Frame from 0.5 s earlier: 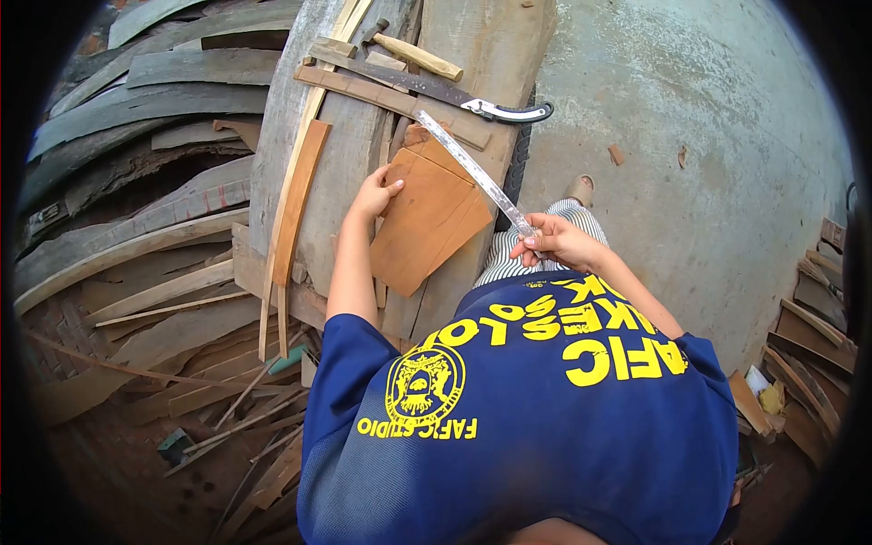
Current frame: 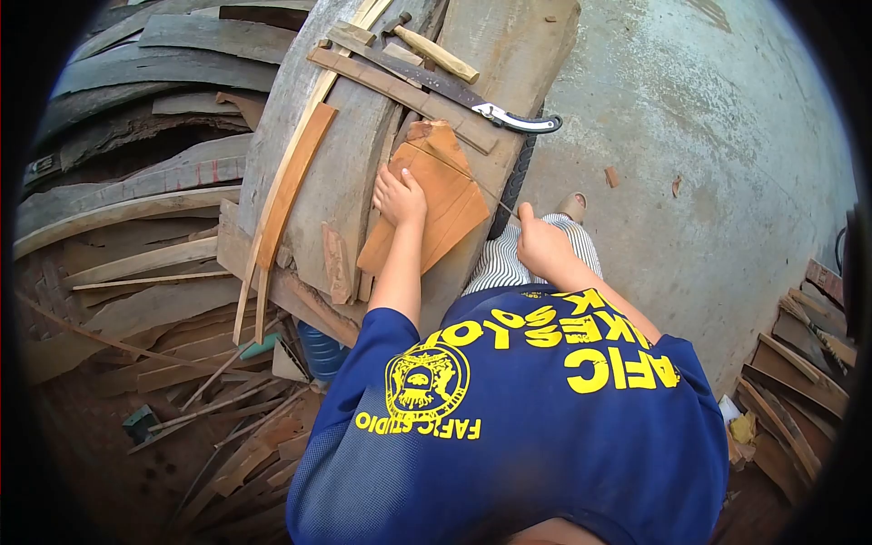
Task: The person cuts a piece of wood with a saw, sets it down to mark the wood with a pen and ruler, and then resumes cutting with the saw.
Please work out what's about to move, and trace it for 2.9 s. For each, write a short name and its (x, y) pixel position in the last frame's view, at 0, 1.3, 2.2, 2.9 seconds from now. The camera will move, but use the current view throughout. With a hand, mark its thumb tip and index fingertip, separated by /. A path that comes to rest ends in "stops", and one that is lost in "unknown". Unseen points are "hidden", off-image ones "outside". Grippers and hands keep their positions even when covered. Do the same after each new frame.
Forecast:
thin metal saw blade: (484, 188) (478, 186) (446, 164) (468, 177)
right hand: (525, 235)/(527, 220) (532, 232)/(527, 222) (504, 209)/(499, 195) (527, 220)/(520, 208)

